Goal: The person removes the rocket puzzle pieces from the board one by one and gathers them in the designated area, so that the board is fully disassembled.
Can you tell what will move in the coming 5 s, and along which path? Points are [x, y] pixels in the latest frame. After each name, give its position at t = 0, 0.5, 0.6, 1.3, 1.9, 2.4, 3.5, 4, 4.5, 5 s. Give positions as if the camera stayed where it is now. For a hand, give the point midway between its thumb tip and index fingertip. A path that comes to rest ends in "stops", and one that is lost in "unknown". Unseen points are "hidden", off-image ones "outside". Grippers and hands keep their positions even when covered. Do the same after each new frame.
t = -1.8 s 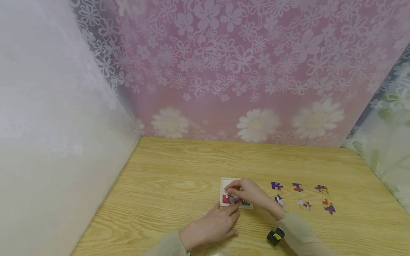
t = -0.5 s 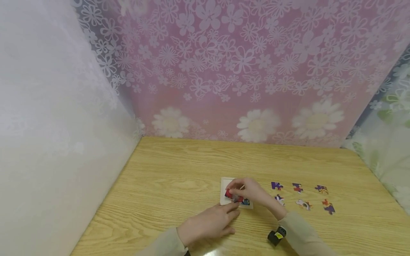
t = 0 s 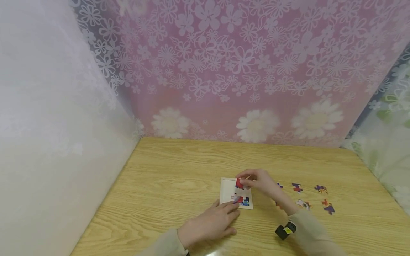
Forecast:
red and grey puzzle piece: [240, 183] [253, 183] [256, 184] [280, 191] [282, 204] [282, 213] [282, 219] stops
left hand: [243, 221] [243, 221] [243, 221] [243, 221] [243, 221] [243, 221] [243, 219] [240, 216] [234, 215] unknown
right hand: [242, 179] [255, 179] [258, 180] [281, 187] [284, 201] [285, 211] [285, 204] [267, 188] [245, 191] [240, 197]

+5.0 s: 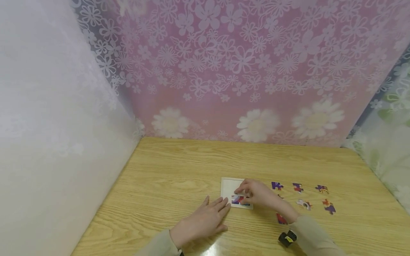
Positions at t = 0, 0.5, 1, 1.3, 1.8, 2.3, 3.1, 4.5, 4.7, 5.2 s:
white and purple puzzle piece: [236, 199] [236, 199] [236, 199] [236, 198] [240, 187] [254, 187] [290, 193] [309, 221] stops
right hand: [241, 196] [242, 196] [241, 195] [240, 193] [245, 182] [258, 181] [295, 185] [310, 215] [309, 215] [311, 201]

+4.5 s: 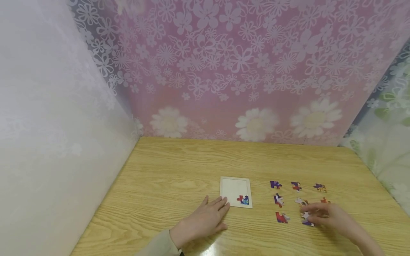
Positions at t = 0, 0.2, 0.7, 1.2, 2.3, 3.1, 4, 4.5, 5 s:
red and blue puzzle piece: [243, 200] [243, 200] [243, 200] [243, 200] [243, 200] [244, 200] [245, 196] [252, 190] [270, 188]
right hand: [308, 213] [308, 212] [309, 199] [294, 188] [252, 190] [248, 194] [246, 193] [254, 185] [272, 184]

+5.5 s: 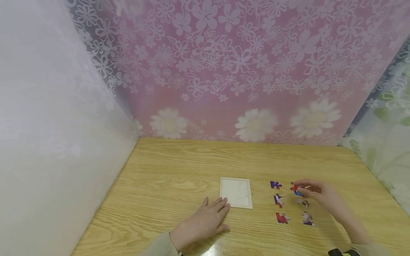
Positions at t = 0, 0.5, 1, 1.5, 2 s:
red and blue puzzle piece: [297, 189] [317, 194] [327, 204] [332, 223] [333, 225]
right hand: [299, 185] [320, 190] [329, 200] [331, 217] [332, 220]

